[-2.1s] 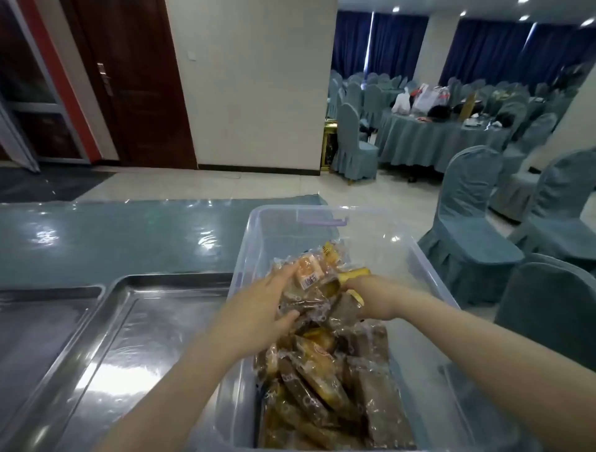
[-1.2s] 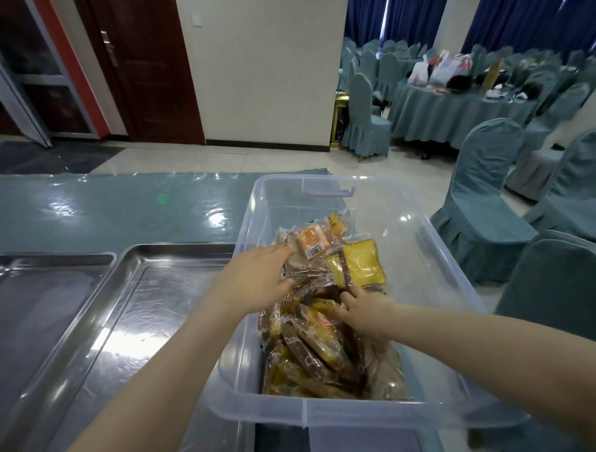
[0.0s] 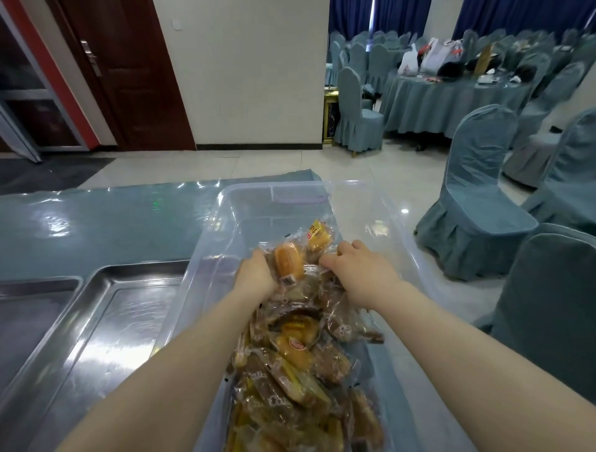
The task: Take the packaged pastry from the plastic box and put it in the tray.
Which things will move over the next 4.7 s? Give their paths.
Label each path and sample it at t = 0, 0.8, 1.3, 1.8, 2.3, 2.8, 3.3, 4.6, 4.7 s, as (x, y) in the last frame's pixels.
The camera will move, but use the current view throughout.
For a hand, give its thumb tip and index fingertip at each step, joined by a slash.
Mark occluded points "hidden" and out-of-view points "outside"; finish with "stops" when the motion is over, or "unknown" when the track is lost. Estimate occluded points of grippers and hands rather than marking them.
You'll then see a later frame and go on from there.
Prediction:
bunch of brown wrapped pastries: (284, 291) (287, 290) (285, 280) (249, 212) (120, 217) outside outside outside outside
bunch of brown wrapped pastries: (340, 303) (336, 292) (328, 269) (320, 239) (231, 219) outside outside outside outside
left hand: (283, 287)/(264, 257) (282, 292)/(250, 242) (280, 282)/(267, 277) (243, 223)/(238, 202) (50, 235)/(27, 225) outside outside (116, 351)/(127, 319) (144, 333)/(153, 302)
right hand: (349, 277)/(321, 256) (351, 264)/(327, 239) (357, 255)/(330, 231) (347, 234)/(335, 203) (195, 239)/(195, 195) outside outside (252, 351)/(245, 317) (278, 352)/(277, 306)

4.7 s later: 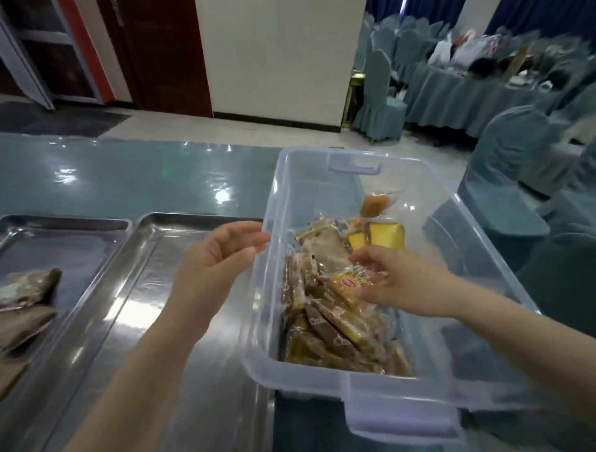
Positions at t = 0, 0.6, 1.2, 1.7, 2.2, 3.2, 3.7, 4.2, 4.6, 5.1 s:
bunch of yellow wrapped pastries: hidden hidden hidden (331, 252) (334, 251) (329, 222) (327, 187) (278, 159) (152, 166) outside
brown wrapped pastry with label: hidden hidden hidden hidden hidden (347, 235) (358, 213) (355, 158) (259, 149) (96, 217)
left hand: (256, 255)/(266, 230) (322, 259)/(325, 229) (325, 268)/(330, 237) (326, 267)/(311, 260) (336, 276)/(317, 262) (316, 212)/(318, 191) (301, 184)/(304, 178) (243, 172)/(249, 173) (109, 190)/(137, 179) outside
right hand: (352, 293)/(346, 257) (350, 323)/(322, 267) (394, 277)/(348, 248) (394, 282)/(361, 250) (378, 286)/(362, 247) (367, 253)/(365, 253) (385, 222)/(365, 198) (381, 171)/(370, 150) (232, 172)/(234, 139) outside

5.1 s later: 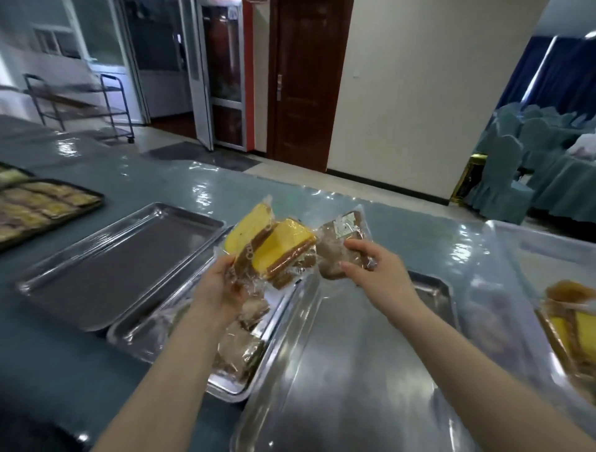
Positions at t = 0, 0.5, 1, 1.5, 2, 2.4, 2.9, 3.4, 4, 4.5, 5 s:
bunch of yellow wrapped pastries: (268, 246) (187, 258) (161, 247) (118, 231) (164, 232) (141, 230) (104, 260) (96, 260) (144, 274) hidden hidden
brown wrapped pastry with label: (341, 244) (287, 277) (277, 282) stops
left hand: (241, 256)/(247, 258) (172, 274)/(173, 278) (158, 266)/(165, 266) (143, 259)/(153, 264) (177, 256)/(188, 262) (159, 258)/(165, 247) (118, 283)/(119, 281) (118, 270)/(124, 265) (282, 301)/(290, 292) (381, 287)/(395, 278) (513, 300)/(527, 284)
right hand: (339, 264)/(342, 241) (271, 287)/(275, 258) (207, 256)/(210, 257) (172, 220)/(175, 237) (209, 249)/(236, 245) (177, 247)/(202, 244) (172, 260)/(181, 259) (199, 280)/(201, 277) (379, 338)/(375, 327) (524, 312)/(521, 289) outside/(592, 342)

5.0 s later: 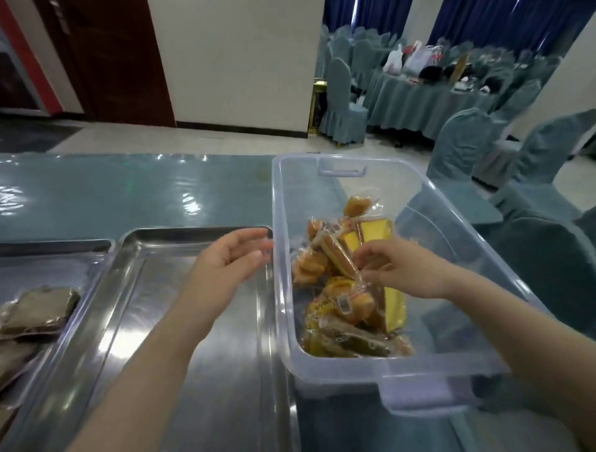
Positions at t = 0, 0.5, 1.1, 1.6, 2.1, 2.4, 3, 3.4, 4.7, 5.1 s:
yellow wrapped pastries with label: (349, 337) (363, 347) (361, 285) (372, 262) (341, 240) (341, 215) (344, 221) (340, 230) (348, 205) (259, 180)
bunch of yellow wrapped pastries: (394, 308) (394, 308) (394, 308) (394, 308) (397, 307) (362, 256) (371, 256) (371, 269) (386, 199) (334, 178)
left hand: (259, 253)/(268, 231) (330, 263)/(316, 218) (334, 271)/(319, 225) (364, 260)/(360, 199) (324, 232)/(322, 214) (323, 215)/(315, 199) (333, 218)/(321, 194) (329, 223)/(317, 215) (338, 197)/(326, 199) (237, 181)/(227, 181)
right hand: (359, 275)/(349, 260) (341, 365)/(314, 310) (367, 273)/(346, 244) (372, 245)/(375, 218) (390, 290)/(373, 269) (371, 244)/(375, 234) (376, 251)/(359, 212) (372, 271)/(358, 230) (390, 198)/(414, 185) (342, 174)/(364, 164)

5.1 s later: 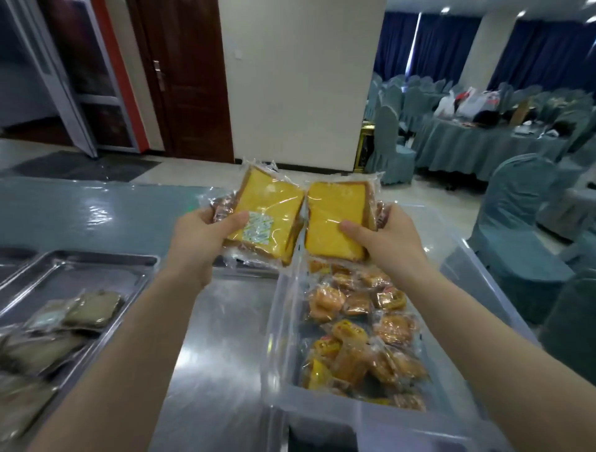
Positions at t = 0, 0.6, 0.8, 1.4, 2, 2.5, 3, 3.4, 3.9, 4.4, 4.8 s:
yellow wrapped pastries with label: (264, 216) outside outside outside outside outside stops
bunch of yellow wrapped pastries: (338, 219) outside outside outside outside outside stops
brown wrapped pastry with label: hidden hidden hidden hidden hidden outside outside (22, 307) stops
left hand: (248, 216)/(240, 216) outside outside outside outside outside outside outside outside (58, 275)/(66, 265) (216, 275)/(225, 265)
right hand: (341, 216)/(364, 208) outside outside outside outside outside outside outside (40, 340)/(50, 329) (136, 300)/(121, 288) (338, 296)/(328, 285)

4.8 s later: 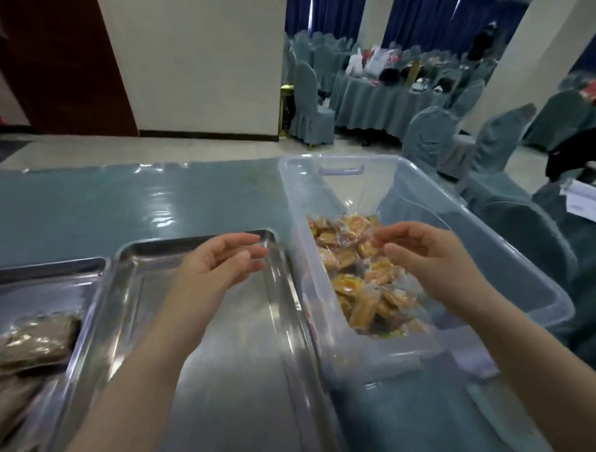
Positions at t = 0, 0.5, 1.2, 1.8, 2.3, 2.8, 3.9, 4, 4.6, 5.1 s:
yellow wrapped pastry with label: hidden (348, 334) (345, 336) (362, 265) (347, 173) (42, 317) outside outside outside outside
bunch of small wrapped buns: hidden (371, 308) (378, 331) (373, 289) (336, 240) (156, 351) (138, 360) stops
left hand: (246, 254)/(258, 241) (366, 248)/(364, 216) (351, 254)/(329, 201) (352, 248)/(327, 209) (328, 187)/(319, 161) (59, 310)/(71, 290) outside outside outside outside
right hand: (381, 248)/(373, 239) (398, 312)/(364, 274) (359, 350)/(315, 309) (368, 274)/(352, 254) (324, 197)/(323, 160) (94, 332)/(106, 273) outside outside outside (58, 313)/(43, 305)

